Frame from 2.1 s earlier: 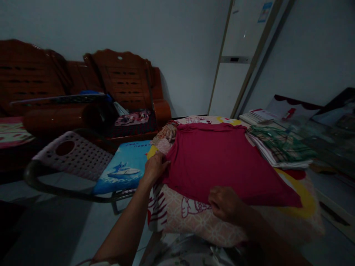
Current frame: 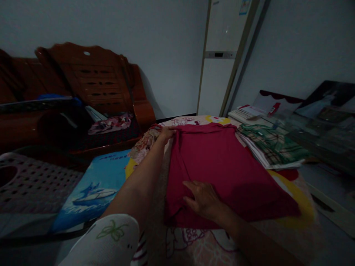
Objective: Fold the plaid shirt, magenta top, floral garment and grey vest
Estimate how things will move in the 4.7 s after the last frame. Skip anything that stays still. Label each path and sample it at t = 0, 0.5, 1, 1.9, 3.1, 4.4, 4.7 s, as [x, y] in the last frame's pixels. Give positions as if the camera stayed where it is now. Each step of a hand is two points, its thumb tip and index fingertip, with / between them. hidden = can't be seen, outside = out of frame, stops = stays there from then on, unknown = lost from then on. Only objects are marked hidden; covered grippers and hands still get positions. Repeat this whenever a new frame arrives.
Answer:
left hand: [178, 132]/[179, 129] [183, 127]/[184, 123] [192, 133]/[199, 132] [202, 149]/[203, 141] [197, 153]/[197, 146] [202, 163]/[204, 151] [203, 163]/[204, 151]
right hand: [186, 198]/[183, 183] [204, 190]/[192, 185] [213, 197]/[200, 185] [210, 204]/[202, 179] [195, 210]/[192, 212] [193, 201]/[192, 203] [252, 172]/[249, 169]

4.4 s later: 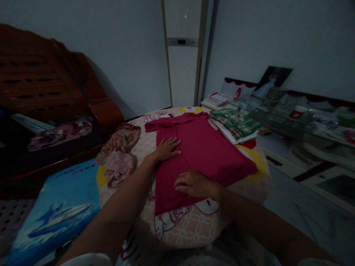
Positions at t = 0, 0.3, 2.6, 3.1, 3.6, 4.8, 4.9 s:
magenta top: [194, 155] [192, 155] [187, 158] [188, 159] [189, 158] [183, 156] [182, 156]
left hand: [181, 152]/[181, 141] [181, 152]/[181, 141] [187, 123]/[189, 123] [189, 120]/[188, 121] [179, 123]/[181, 121] [204, 169]/[208, 157] [204, 169]/[208, 158]
right hand: [176, 188]/[175, 189] [223, 149]/[221, 148] [200, 182]/[194, 176] [198, 161]/[198, 164] [197, 161]/[197, 163] [215, 146]/[214, 146] [217, 152]/[216, 150]

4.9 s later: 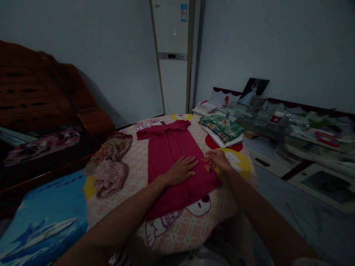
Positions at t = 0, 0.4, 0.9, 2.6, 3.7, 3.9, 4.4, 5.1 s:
magenta top: [174, 162] [174, 162] [174, 161] [170, 144] [178, 170] stops
left hand: [195, 174]/[199, 163] [195, 173]/[198, 162] [195, 173]/[198, 163] [164, 151]/[168, 145] [173, 171]/[176, 170] [155, 135]/[157, 135] [152, 138]/[151, 139] [152, 135]/[153, 137]
right hand: [207, 156]/[206, 154] [217, 179]/[213, 170] [220, 179]/[215, 172] [190, 146]/[183, 145] [199, 174]/[201, 177] [196, 143]/[197, 148] [192, 132]/[193, 134] [193, 134]/[193, 134]

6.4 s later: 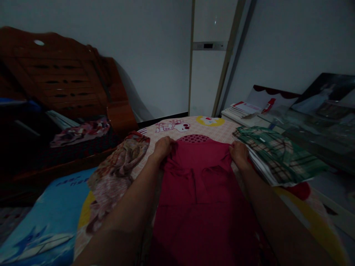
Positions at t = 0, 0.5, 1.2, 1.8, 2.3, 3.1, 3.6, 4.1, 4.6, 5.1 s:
left hand: [169, 145]/[175, 143] [166, 149]/[167, 145] [165, 146]/[164, 144] [155, 156]/[159, 154] [160, 159]/[163, 158] [165, 164]/[167, 160] [171, 157]/[173, 156] [165, 159]/[172, 152] [163, 158]/[169, 154] [171, 148]/[169, 150]
right hand: [230, 146]/[231, 148] [214, 147]/[212, 148] [194, 175]/[191, 176] [197, 176]/[194, 176] stops

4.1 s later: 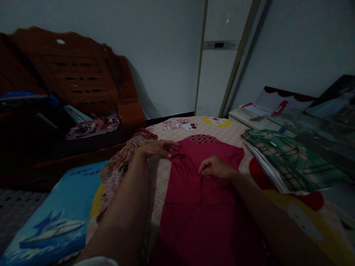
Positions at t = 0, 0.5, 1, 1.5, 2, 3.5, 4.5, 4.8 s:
left hand: [171, 157]/[179, 150] [170, 156]/[176, 152] [177, 147]/[176, 148] [206, 155]/[209, 157] [171, 140]/[172, 141] [174, 144]/[176, 140] [202, 154]/[204, 153] [201, 150]/[202, 149]
right hand: [203, 174]/[200, 174] [203, 175]/[200, 175] [203, 175]/[199, 174] [203, 185]/[198, 184] [206, 155]/[202, 155] [206, 159]/[202, 154] [211, 157]/[208, 156] [208, 159]/[207, 156]

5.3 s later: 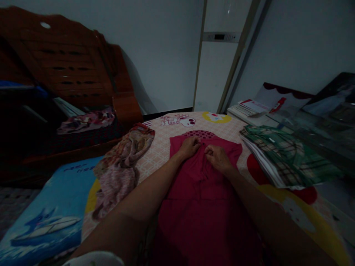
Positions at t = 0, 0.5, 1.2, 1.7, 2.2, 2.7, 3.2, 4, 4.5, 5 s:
left hand: [198, 145]/[200, 145] [195, 145]/[200, 144] [195, 146]/[200, 148] [202, 148]/[205, 149] [203, 153]/[208, 152] [204, 152]/[208, 152] [203, 152]/[208, 151] [204, 148]/[206, 147] [207, 153]/[199, 156] [203, 156]/[201, 157]
right hand: [208, 156]/[205, 155] [208, 156]/[205, 157] [207, 160]/[203, 161] [208, 163]/[204, 164] [216, 165]/[212, 161] [225, 160]/[232, 162] [230, 163]/[231, 166] [240, 136]/[236, 134] [232, 142]/[226, 139] [229, 138]/[226, 138]

